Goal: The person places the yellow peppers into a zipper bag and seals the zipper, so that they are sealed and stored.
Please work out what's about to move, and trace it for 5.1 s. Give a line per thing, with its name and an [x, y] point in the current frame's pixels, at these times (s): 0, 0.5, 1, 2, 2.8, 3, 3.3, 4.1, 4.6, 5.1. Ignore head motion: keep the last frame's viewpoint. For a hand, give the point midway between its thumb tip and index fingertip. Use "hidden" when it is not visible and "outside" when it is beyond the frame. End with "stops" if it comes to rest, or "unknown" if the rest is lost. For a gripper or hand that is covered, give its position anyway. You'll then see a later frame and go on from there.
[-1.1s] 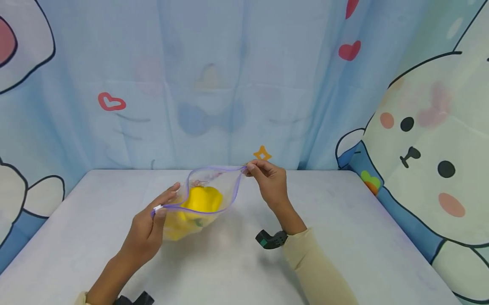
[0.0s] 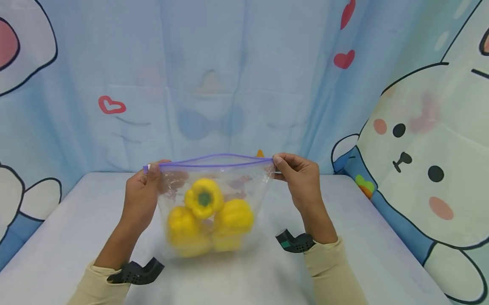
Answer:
left hand: [181, 164] [184, 175] [184, 175] [183, 176] [175, 176] [174, 175] [174, 174] [164, 173] [160, 172] [159, 172]
right hand: [286, 159] [289, 158] [269, 150] [172, 166] [171, 169] [172, 169] [174, 170] [189, 170] [218, 165] [234, 164]

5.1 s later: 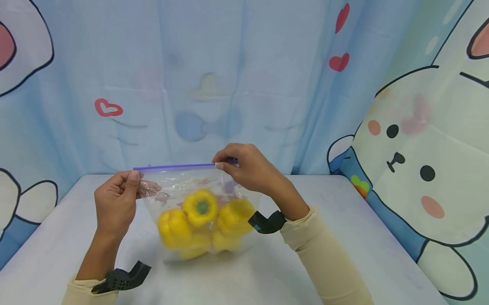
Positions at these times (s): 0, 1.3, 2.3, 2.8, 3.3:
clear zipper bag of yellow peppers: [202, 211] [208, 204] [211, 202] [215, 212] [218, 222]
left hand: [157, 174] [189, 194] [200, 197] [203, 202] [204, 204]
right hand: [232, 165] [274, 157] [256, 196] [258, 202] [258, 209]

